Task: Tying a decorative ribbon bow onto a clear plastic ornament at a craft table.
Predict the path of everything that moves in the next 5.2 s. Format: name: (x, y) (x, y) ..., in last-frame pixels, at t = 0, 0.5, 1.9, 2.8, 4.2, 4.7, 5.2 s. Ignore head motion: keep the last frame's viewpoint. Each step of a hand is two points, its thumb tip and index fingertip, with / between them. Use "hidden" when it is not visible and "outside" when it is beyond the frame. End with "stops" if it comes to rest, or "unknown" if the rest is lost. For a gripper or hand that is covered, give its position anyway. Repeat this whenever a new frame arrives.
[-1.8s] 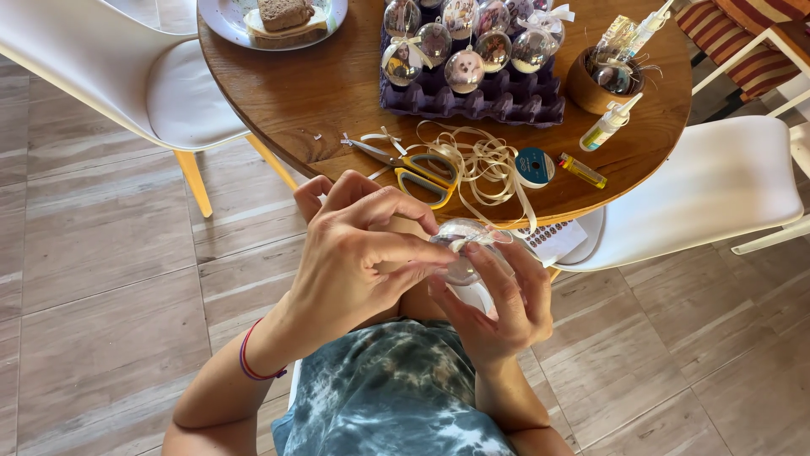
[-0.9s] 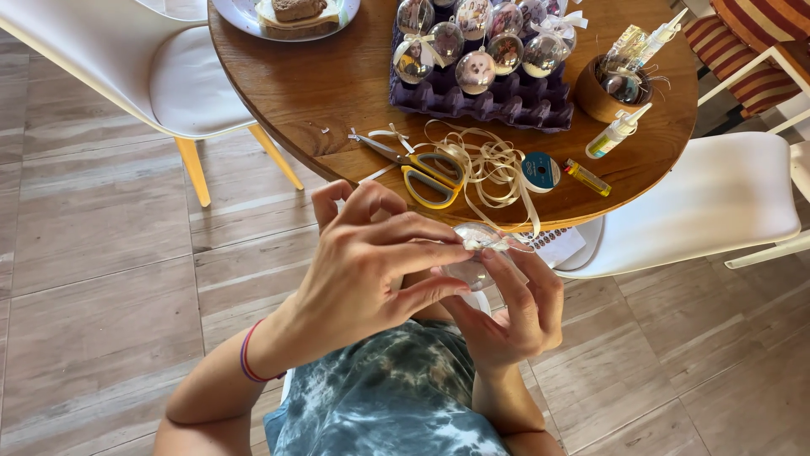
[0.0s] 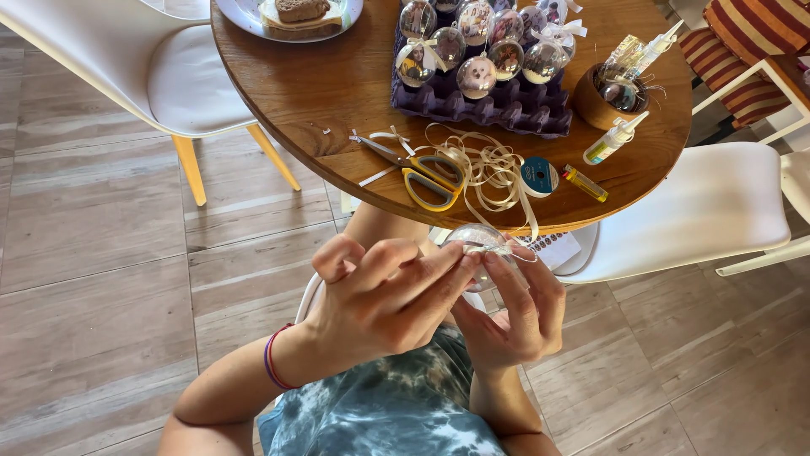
clear plastic ball ornament with ribbon bow: (475, 257) (473, 257) (471, 273) stops
left hand: (461, 279)/(471, 259) (461, 265)/(468, 260) (476, 294)/(475, 235) (494, 311)/(481, 244) (495, 305)/(483, 248) stops
right hand: (462, 257)/(493, 260) (454, 254)/(489, 261) (667, 275)/(666, 293) (510, 300)/(510, 343) (502, 300)/(510, 343) (507, 303)/(508, 342) (503, 307)/(507, 340)

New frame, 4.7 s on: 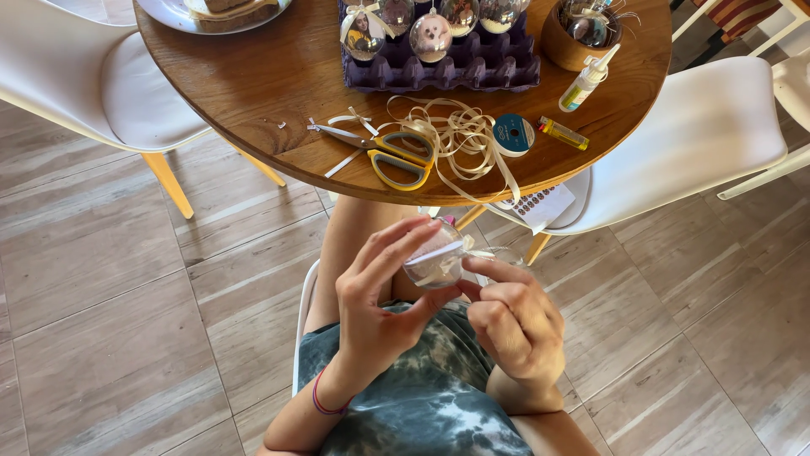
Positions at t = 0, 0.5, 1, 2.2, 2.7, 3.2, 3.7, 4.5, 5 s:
clear plastic ball ornament with ribbon bow: (434, 256) (436, 256) (434, 259) (429, 258) (432, 260) (434, 260) (436, 259) (441, 279) (431, 204)
left hand: (458, 285)/(435, 229) (462, 285)/(437, 228) (460, 285)/(439, 232) (455, 278)/(433, 232) (460, 282)/(432, 230) (457, 281)/(439, 234) (441, 284)/(435, 220) (450, 309)/(440, 236) (441, 220)/(425, 154)
right hand: (478, 283)/(484, 323) (475, 288)/(483, 320) (479, 292)/(483, 324) (479, 291)/(480, 325) (477, 296)/(481, 328) (479, 294)/(479, 329) (510, 297)/(556, 296) (570, 275)/(605, 278) (428, 231)/(449, 170)

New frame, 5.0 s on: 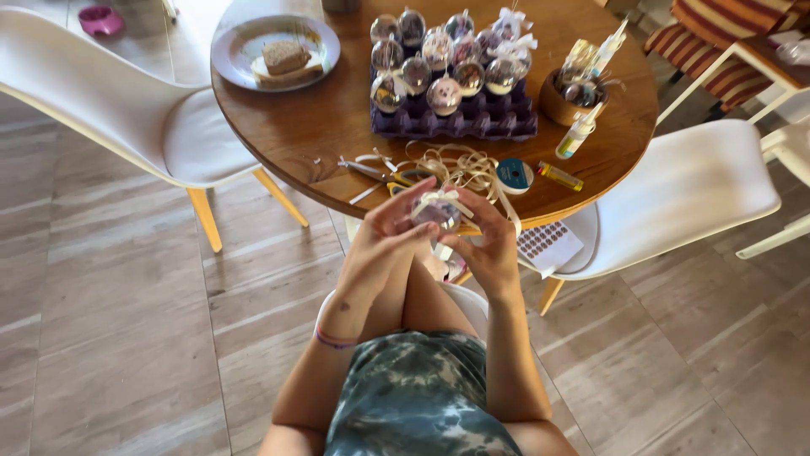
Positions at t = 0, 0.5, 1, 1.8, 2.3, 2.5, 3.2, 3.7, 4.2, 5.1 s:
clear plastic ball ornament with ribbon bow: (437, 215) (465, 184) (458, 200) (446, 217) (443, 215) (441, 213) (434, 209) (441, 223) (455, 241) (457, 252)
left hand: (444, 225)/(433, 174) (470, 198)/(460, 145) (470, 213)/(462, 165) (462, 229)/(434, 188) (460, 227)/(437, 191) (458, 226)/(436, 189) (451, 235)/(420, 189) (457, 251)/(427, 204) (473, 270)/(440, 217) (475, 276)/(450, 236)
right hand: (434, 239)/(453, 190) (462, 207)/(483, 165) (461, 234)/(476, 184) (459, 205)/(464, 201) (458, 210)/(468, 202) (458, 208)/(467, 201) (482, 218)/(490, 203) (575, 298)/(552, 260) (530, 336)/(559, 344) (489, 277)/(493, 309)

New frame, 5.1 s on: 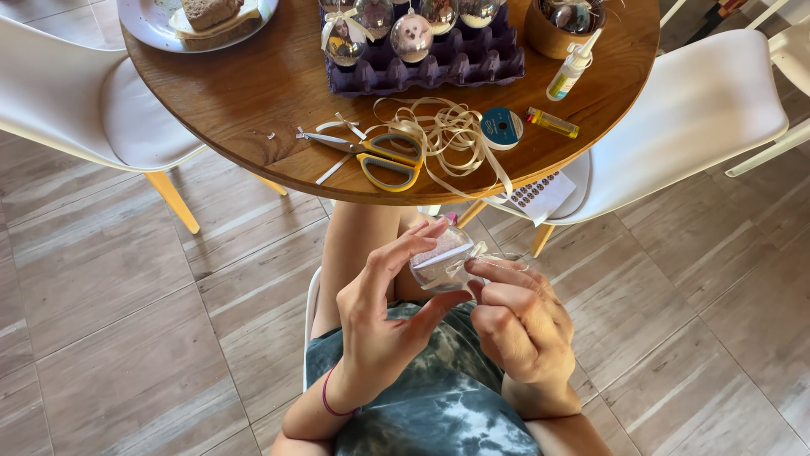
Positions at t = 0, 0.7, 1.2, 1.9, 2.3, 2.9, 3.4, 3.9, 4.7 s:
clear plastic ball ornament with ribbon bow: (442, 260) (446, 261) (440, 261) (443, 253) (438, 252) (434, 251) (433, 253) (435, 254) (473, 241)
left hand: (465, 288)/(431, 246) (465, 285)/(438, 251) (470, 301)/(423, 247) (461, 294)/(426, 237) (431, 270)/(410, 228) (423, 263)/(400, 217) (422, 266)/(397, 210) (421, 264)/(395, 205) (426, 259)/(412, 259)
right hand: (481, 284)/(488, 321) (483, 309)/(487, 342) (510, 314)/(545, 325) (475, 274)/(445, 217) (468, 275)/(442, 217) (461, 275)/(439, 217) (462, 277)/(440, 218) (463, 277)/(442, 219) (506, 265)/(481, 217)

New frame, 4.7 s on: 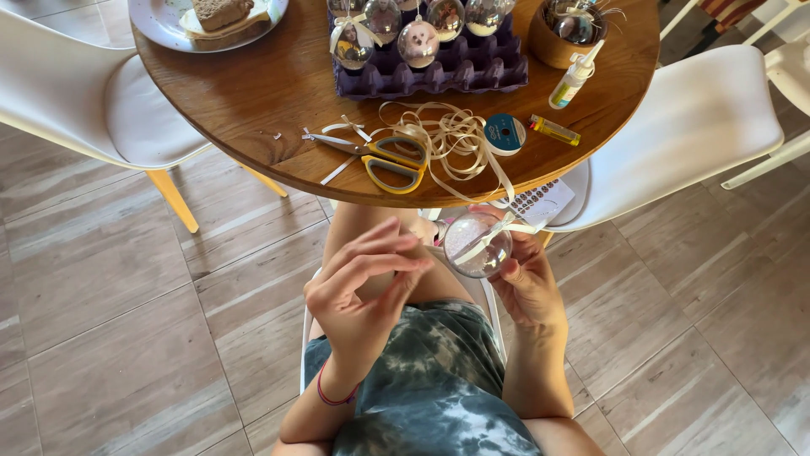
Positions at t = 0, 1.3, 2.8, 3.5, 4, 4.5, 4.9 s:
clear plastic ball ornament with ribbon bow: (478, 244) (457, 253) (468, 250) (457, 259) (453, 257) (457, 258) (461, 257)
left hand: (436, 259)/(422, 259) (444, 266)/(441, 233) (368, 260)/(395, 255) (455, 276)/(451, 236) (442, 271)/(448, 230) (441, 276)/(450, 232) (419, 275)/(443, 222)
right hand: (511, 268)/(486, 221) (479, 287)/(477, 220) (492, 278)/(489, 232) (476, 291)/(475, 220) (468, 287)/(471, 219) (474, 288)/(475, 219) (484, 289)/(478, 221)

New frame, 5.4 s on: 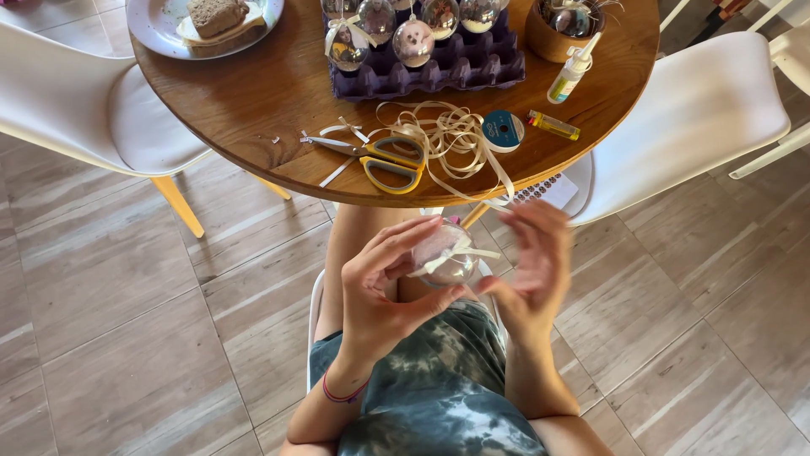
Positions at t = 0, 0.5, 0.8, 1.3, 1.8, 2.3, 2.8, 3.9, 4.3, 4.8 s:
left hand: (465, 289)/(439, 221) (458, 283)/(434, 234) (457, 285)/(433, 233) (455, 283)/(436, 233) (457, 281)/(440, 233) (459, 281)/(439, 232) (461, 281)/(440, 231) (462, 278)/(441, 234) (466, 281)/(439, 234) (467, 277)/(445, 239)
right hand: (478, 281)/(517, 215) (467, 275)/(474, 274) (463, 273)/(467, 271) (467, 271)/(471, 272) (469, 270)/(476, 273) (470, 267)/(475, 261) (472, 271)/(477, 270) (472, 266)/(476, 264) (472, 276)/(489, 276) (477, 269)/(479, 271)

